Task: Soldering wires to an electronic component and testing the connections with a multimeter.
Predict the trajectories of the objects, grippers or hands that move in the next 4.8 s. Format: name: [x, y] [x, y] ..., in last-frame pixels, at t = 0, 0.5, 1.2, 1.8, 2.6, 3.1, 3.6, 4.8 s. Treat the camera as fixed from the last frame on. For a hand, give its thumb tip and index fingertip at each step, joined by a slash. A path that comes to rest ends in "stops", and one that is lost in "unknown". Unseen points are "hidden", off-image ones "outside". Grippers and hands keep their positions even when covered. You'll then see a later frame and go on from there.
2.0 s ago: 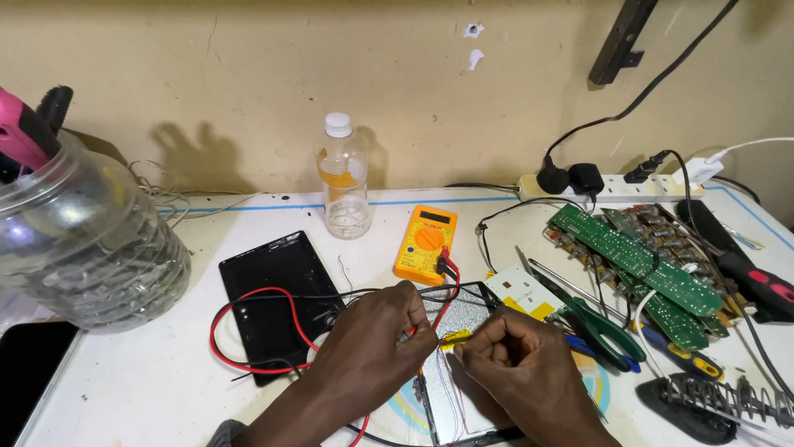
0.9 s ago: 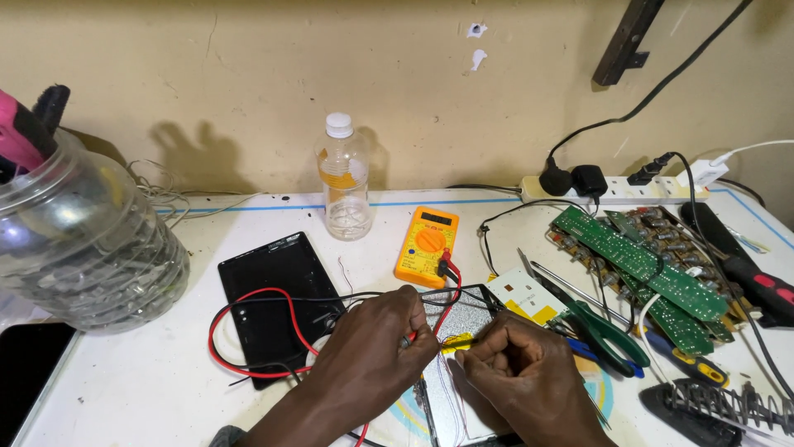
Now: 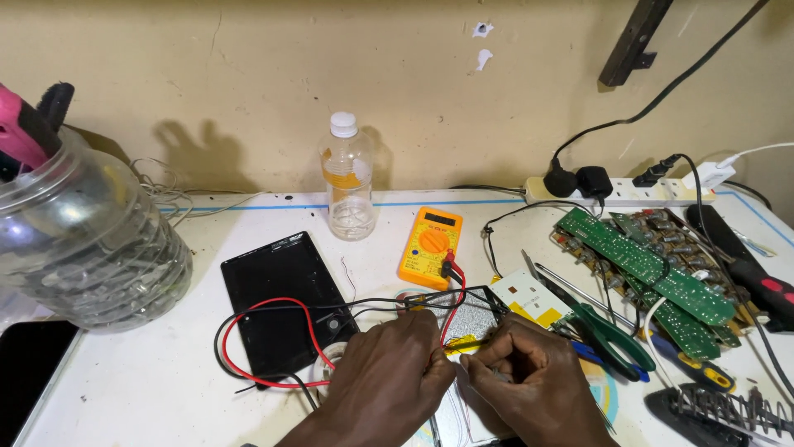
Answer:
left hand: [442, 362]/[424, 364] [440, 359]/[424, 358] [440, 357]/[425, 359] [438, 347]/[422, 357] [435, 344]/[419, 351] [435, 343]/[419, 349] [433, 342]/[417, 349] [364, 322]/[355, 331]
right hand: [475, 363]/[495, 377] [474, 366]/[489, 379] [472, 364]/[493, 381] [475, 354]/[494, 369] [474, 356]/[488, 369] [475, 355]/[494, 368] [477, 354]/[492, 368] [484, 343]/[492, 356]

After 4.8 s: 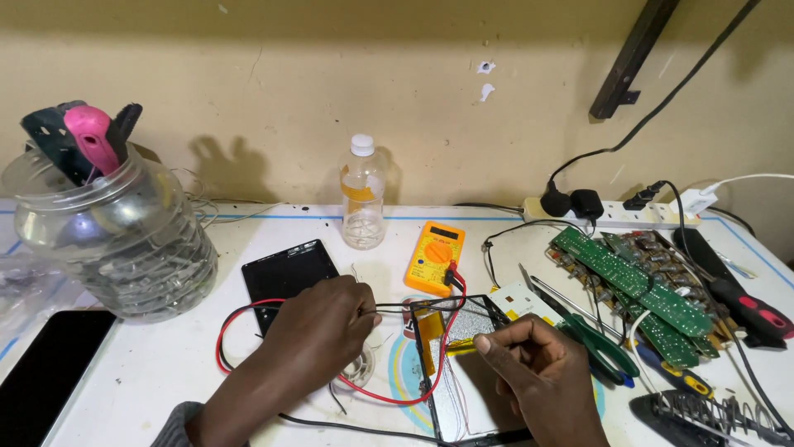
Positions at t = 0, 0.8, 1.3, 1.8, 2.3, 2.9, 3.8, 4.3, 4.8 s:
test probe with black lead: [484, 344] [477, 323] [587, 355] [581, 348] [577, 347] [551, 342] [515, 336] hidden hidden
thin black wire: hidden hidden hidden [384, 296] [463, 340] [431, 298] [449, 329] [445, 341] [471, 335]
left hand: [375, 318]/[367, 327] [465, 396]/[445, 407] [446, 333]/[441, 311] [350, 303]/[367, 296] [446, 394]/[450, 380] [437, 248]/[432, 237] [481, 339]/[492, 332] [473, 349]/[491, 326] [456, 328]/[457, 318]
right hand: [482, 341]/[489, 353] [480, 318]/[471, 301] [624, 285]/[570, 323] [584, 293]/[556, 293] [577, 297]/[544, 317] [473, 369]/[496, 393] [519, 328]/[513, 316] [479, 352]/[481, 319] [520, 313]/[519, 314]

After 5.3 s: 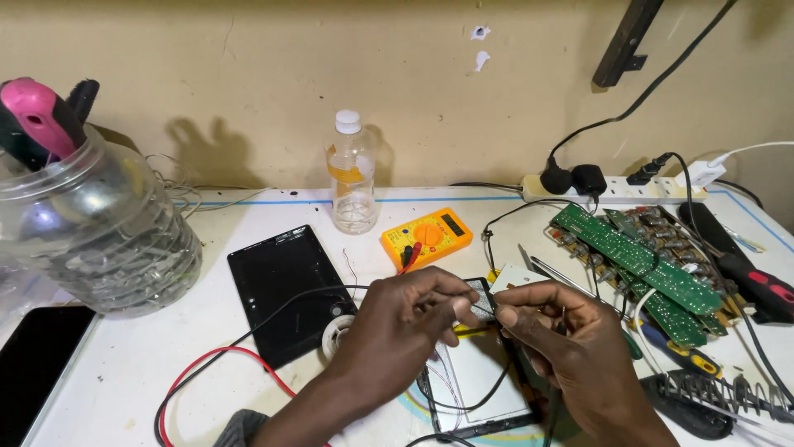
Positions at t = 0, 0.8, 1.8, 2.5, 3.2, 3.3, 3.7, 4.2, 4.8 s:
soldering iron with clear handle: [741, 421] [741, 421] [741, 421] [741, 421] [741, 421] [741, 421] [741, 421] [665, 392] [601, 368]
thin black wire: [465, 307] [427, 283] [418, 276] [435, 320] [419, 315] [421, 315] [419, 324] [418, 328] [414, 329]
left hand: [464, 300]/[481, 303] [435, 279]/[441, 278] [452, 282]/[451, 289] [480, 325]/[480, 338] [446, 305]/[440, 317] [446, 306]/[443, 316] [446, 317]/[444, 325] [449, 323]/[453, 328] [451, 327]/[451, 332]
right hand: [503, 312]/[500, 303] [529, 306]/[510, 277] [500, 323]/[513, 306] [495, 338]/[497, 343] [665, 393]/[663, 336] unknown

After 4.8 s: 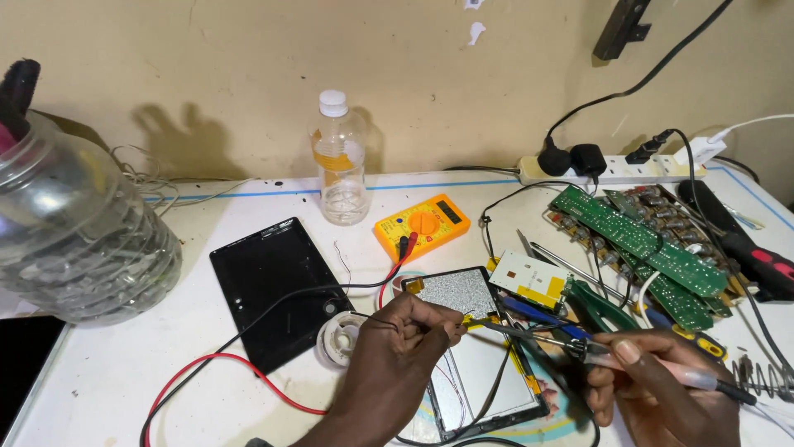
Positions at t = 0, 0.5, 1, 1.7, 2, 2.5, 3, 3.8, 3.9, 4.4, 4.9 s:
soldering iron with clear handle: [608, 358] [600, 357] [600, 360] [595, 373] [600, 367] [595, 372] [603, 360] [600, 353] stops
right hand: [622, 351]/[598, 342] [617, 351]/[592, 343] [612, 361]/[590, 346] [606, 382]/[590, 360] [610, 378]/[595, 349] [602, 383]/[592, 353] [611, 359]/[591, 341] [601, 351]/[596, 355] [601, 351]/[600, 355] [600, 348]/[596, 353] [601, 348]/[593, 351]

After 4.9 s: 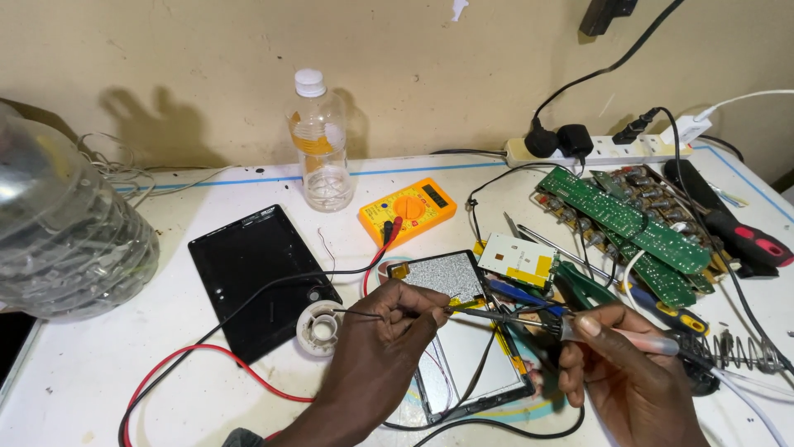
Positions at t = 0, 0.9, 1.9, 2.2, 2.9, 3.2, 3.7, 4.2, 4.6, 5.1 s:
soldering iron with clear handle: [583, 330] [589, 334] [598, 327] [606, 321] [476, 299] [556, 259] [518, 280] [500, 277] [483, 289] [490, 284]
thin black wire: [397, 318] [395, 319] [392, 317] [397, 323] [433, 321] [451, 320] [444, 315] [437, 310] stops
left hand: [442, 311]/[441, 317] [439, 310]/[439, 316] [428, 303]/[439, 304] [426, 304]/[452, 302] [433, 347]/[454, 336] [474, 337]/[475, 322] [451, 318]/[456, 318] [422, 304]/[431, 307] [427, 311]/[427, 315] [440, 317]/[440, 321]
right hand: [586, 328]/[579, 331] [594, 324]/[584, 333] [609, 322]/[600, 329] [599, 324]/[599, 286] [410, 354]/[425, 304] [492, 301]/[517, 243] [467, 306]/[477, 278] [455, 301]/[459, 268] [440, 320]/[444, 284] [445, 316]/[453, 280]

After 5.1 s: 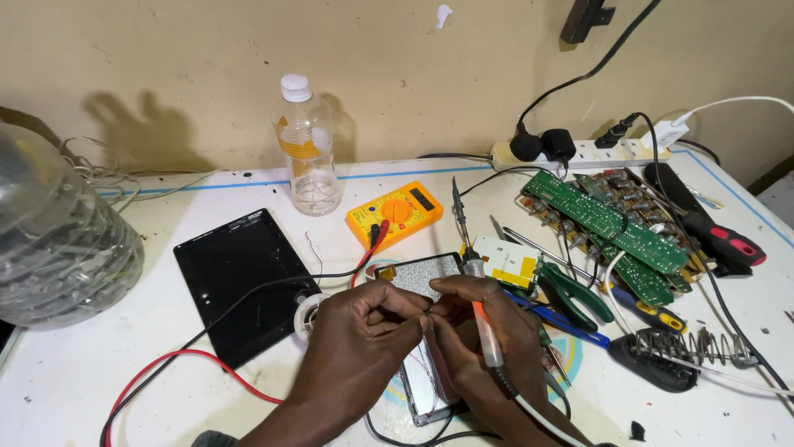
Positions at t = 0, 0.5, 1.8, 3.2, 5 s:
soldering iron with clear handle: [476, 286] [477, 287] [547, 316] [529, 325] [746, 395]
thin black wire: [422, 317] [422, 314] [407, 317] [399, 329] [397, 337]
left hand: [428, 318]/[427, 322] [421, 320]/[418, 327] [393, 322]/[396, 327] [393, 340]/[396, 342] [397, 338]/[394, 349]
right hand: [432, 317]/[440, 282] [431, 319]/[437, 284] [552, 301]/[535, 301] [531, 306]/[514, 314] outside/[744, 376]

